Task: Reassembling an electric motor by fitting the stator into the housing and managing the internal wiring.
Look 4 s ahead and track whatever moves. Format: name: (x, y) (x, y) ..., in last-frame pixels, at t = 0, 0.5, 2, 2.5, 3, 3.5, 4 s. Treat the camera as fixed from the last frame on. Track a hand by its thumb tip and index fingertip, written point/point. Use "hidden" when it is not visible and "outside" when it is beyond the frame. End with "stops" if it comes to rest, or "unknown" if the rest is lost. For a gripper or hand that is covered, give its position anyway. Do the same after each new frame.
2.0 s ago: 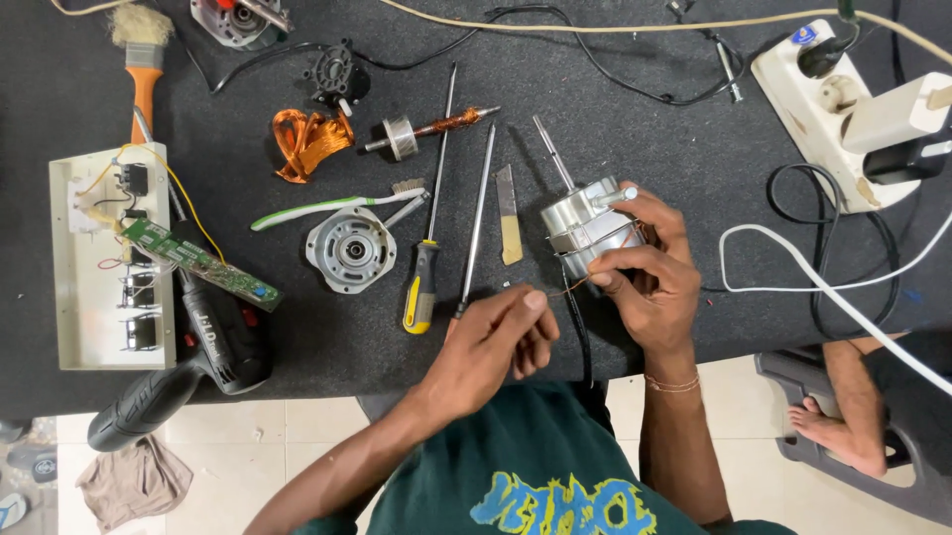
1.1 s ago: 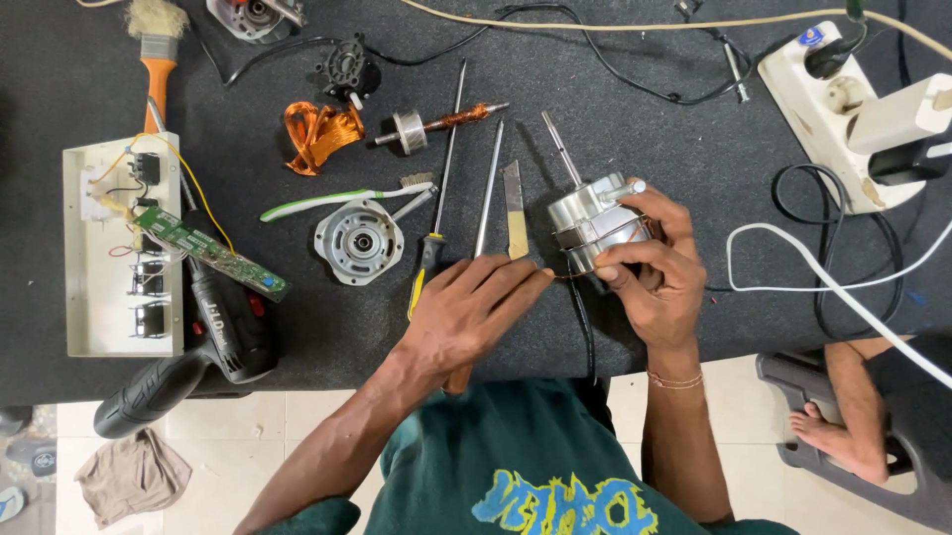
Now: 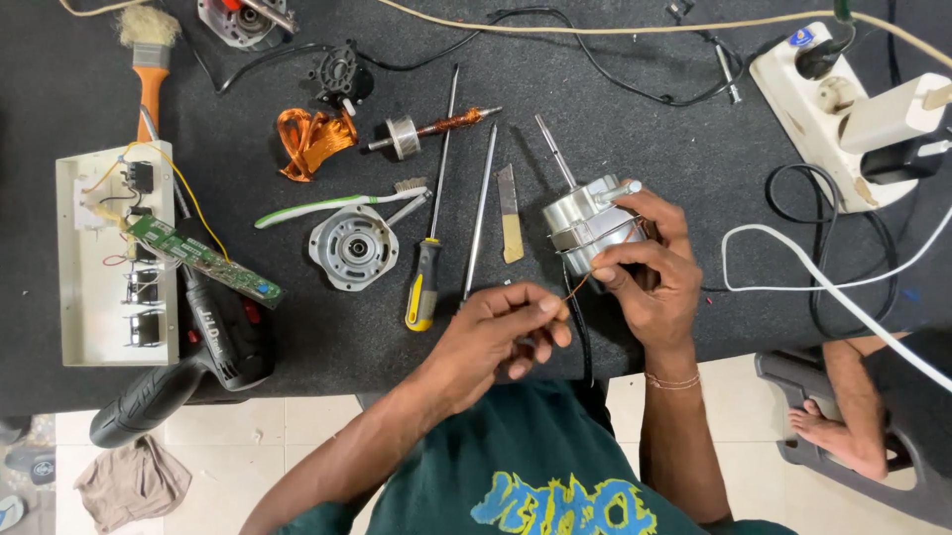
silver electric motor with shaft: (592, 226) (589, 229) (585, 228) (582, 228) (506, 250) stops
thin copper wire: (576, 287) (570, 285) (575, 273) (560, 268) (429, 283) (427, 281) (431, 288)
left hand: (558, 302)/(567, 316) (549, 292)/(551, 278) (554, 265)/(567, 265) (535, 265)/(545, 268) (361, 276)/(375, 283) (354, 269)/(367, 275) (371, 263)/(394, 266)
right hand: (595, 270)/(599, 260) (591, 269)/(595, 259) (585, 273)/(611, 242) (584, 264)/(629, 209) (497, 296)/(549, 210) (494, 301)/(546, 209) (491, 304)/(538, 212)

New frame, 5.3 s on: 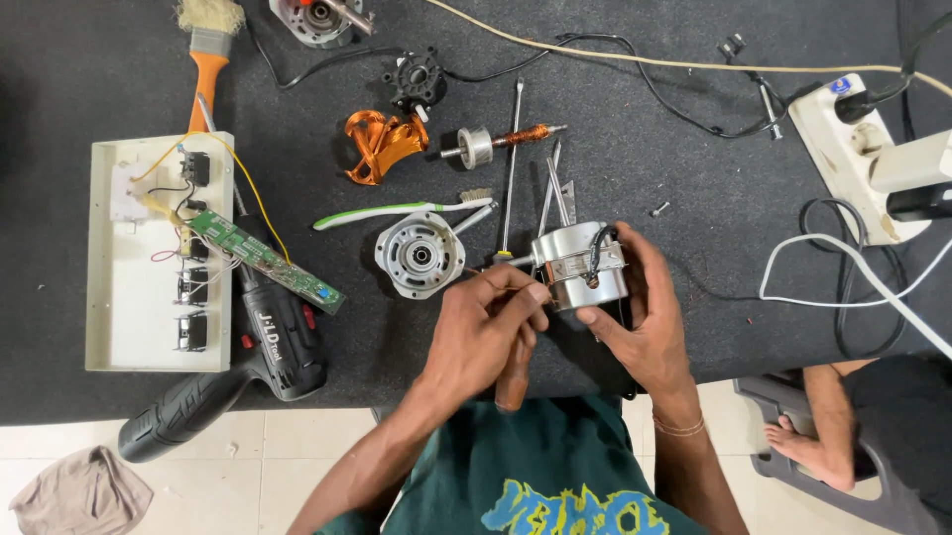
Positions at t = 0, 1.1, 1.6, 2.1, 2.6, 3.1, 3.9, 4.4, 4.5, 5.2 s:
silver electric motor with shaft: (580, 266) (598, 265) (615, 264) (624, 257) (626, 255) (619, 273) (626, 285) stops
thin copper wire: (541, 282) (556, 285) (612, 297) (625, 281) (618, 283) (596, 311) (613, 289) (619, 287) (622, 290) (616, 282)
left hand: (539, 289)/(548, 301) (527, 275)/(535, 287) (552, 304)/(578, 309) (582, 291)/(601, 291) (589, 300)/(599, 285) (563, 294)/(565, 295) (607, 249)/(613, 257) (623, 238)/(626, 250) (632, 239)/(630, 250) (608, 243)/(607, 252)
right hand: (575, 313)/(623, 232) (562, 297)/(621, 215) (627, 291)/(656, 233) (656, 285)/(659, 226) (675, 278)/(662, 223) (645, 293)/(647, 240) (622, 319)/(654, 251) (623, 316)/(653, 248) (627, 314)/(655, 246) (645, 299)/(647, 245)

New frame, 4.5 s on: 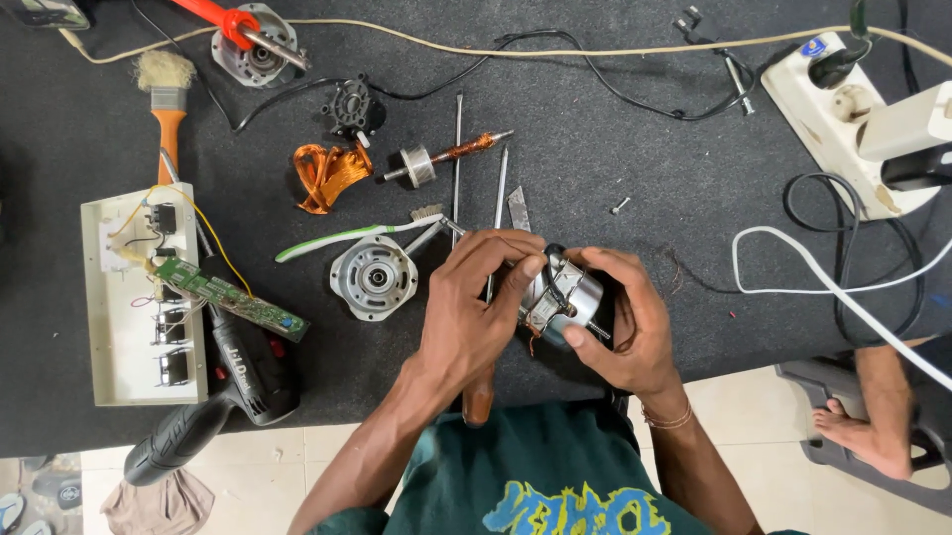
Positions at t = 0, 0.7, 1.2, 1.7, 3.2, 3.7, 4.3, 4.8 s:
silver electric motor with shaft: (561, 297) (555, 293) (550, 297) (561, 296) (543, 304) (550, 280) (615, 255) (612, 250)
thin copper wire: (534, 309) (528, 302) (516, 314) (563, 232) (537, 239) (637, 231) (635, 222) (645, 207)
left hand: (539, 256)/(542, 267) (515, 263)/(519, 271) (505, 285)/(507, 282) (558, 258)/(564, 260) (514, 296)/(511, 272) (524, 322)/(524, 298) (610, 221)/(630, 193) (645, 189)/(653, 191)
right hand: (563, 327)/(588, 254) (576, 312)/(580, 253) (592, 304)/(576, 257) (588, 303)/(594, 256) (526, 316)/(536, 312) (579, 279)/(585, 284) (654, 221)/(654, 221) (645, 223)/(649, 220)

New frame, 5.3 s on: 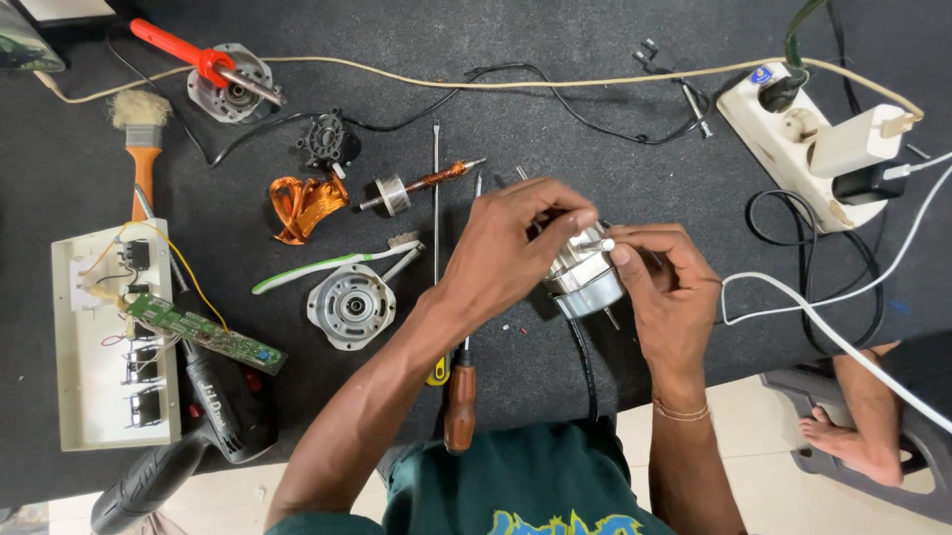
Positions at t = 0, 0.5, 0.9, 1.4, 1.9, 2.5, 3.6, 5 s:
silver electric motor with shaft: (582, 272) (585, 274) (585, 272) (582, 267) (580, 266) (578, 262) (559, 274) (529, 284)
thin copper wire: (589, 245) (583, 259) (573, 257) (554, 264) (546, 267) (554, 264) (552, 262) hidden
left hand: (585, 212)/(597, 214) (558, 254)/(559, 254) (547, 258)/(549, 263) (536, 254)/(535, 267) (532, 248)/(534, 263) (540, 282)/(546, 290) (525, 240)/(525, 246) (496, 278)/(509, 282)
right hand: (612, 242)/(614, 240) (628, 270)/(612, 246) (606, 267)/(611, 242) (568, 270)/(597, 239) (577, 260)/(580, 233) (570, 258)/(579, 224) (546, 283)/(589, 218) (487, 302)/(527, 240)

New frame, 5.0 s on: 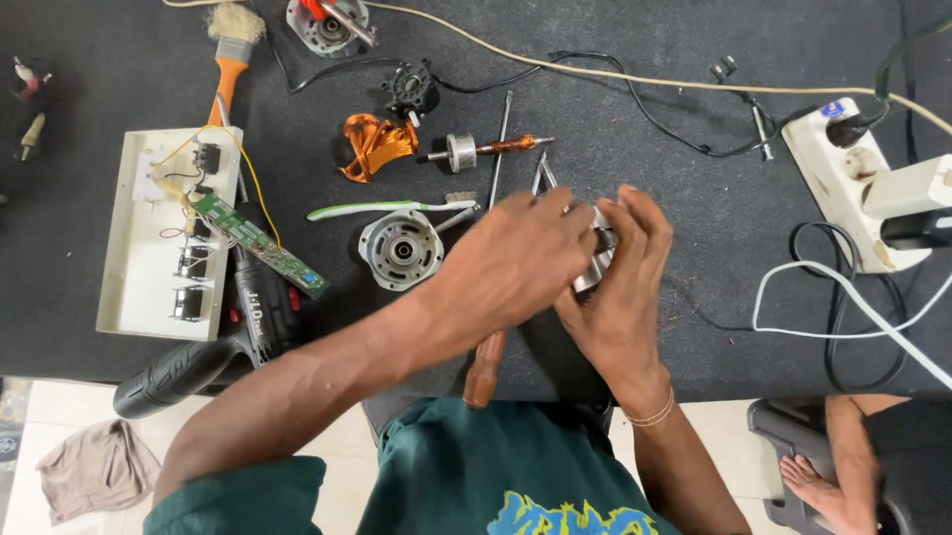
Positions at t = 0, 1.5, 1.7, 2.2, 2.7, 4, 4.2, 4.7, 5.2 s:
silver electric motor with shaft: (592, 250) (584, 252) (589, 250) (588, 255) (602, 245) (620, 237) (619, 237) (616, 234) (596, 237)
thin copper wire: hidden hidden hidden (599, 232) (599, 230) (613, 227) (615, 226) (600, 220) (578, 225)
left hand: (560, 240)/(569, 248) (555, 252)/(557, 261) (563, 244)/(563, 255) (557, 242)/(564, 241) (592, 258)/(560, 249) (595, 240)/(596, 205) (611, 242)/(609, 205) (594, 223)/(598, 202) (572, 235)/(569, 190)
right hand: (547, 260)/(601, 206) (546, 267)/(584, 201) (547, 266)/(590, 197) (558, 263)/(598, 191) (577, 261)/(613, 183) (602, 243)/(646, 182) (607, 246)/(642, 178) (597, 230)/(614, 199) (582, 232)/(590, 216)

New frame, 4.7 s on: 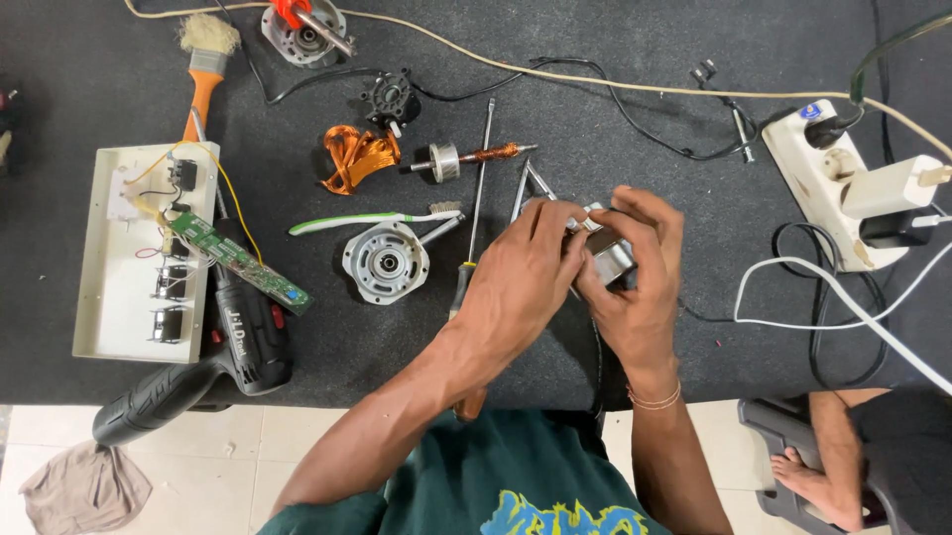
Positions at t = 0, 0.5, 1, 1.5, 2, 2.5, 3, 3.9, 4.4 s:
silver electric motor with shaft: (601, 247) (581, 250) (599, 253) (589, 256) (592, 251) (594, 254) (589, 259) (592, 254) (592, 264)
thin copper wire: (585, 232) (563, 238) (577, 241) (586, 249) (592, 245) (589, 248) (586, 245) (586, 234) (595, 232)
left hand: (578, 235)/(581, 215) (557, 247)/(552, 203) (560, 255)/(559, 220) (577, 255)/(566, 246) (584, 250)/(573, 255) (584, 246)/(587, 249) (574, 250)/(594, 234) (579, 243)/(585, 223) (578, 251)/(586, 231)
right hand: (582, 242)/(597, 211) (567, 245)/(574, 229) (588, 244)/(596, 229) (597, 253)/(592, 203) (598, 252)/(596, 199) (585, 247)/(585, 212) (596, 234)/(583, 212) (594, 233)/(602, 230) (599, 233)/(605, 243)

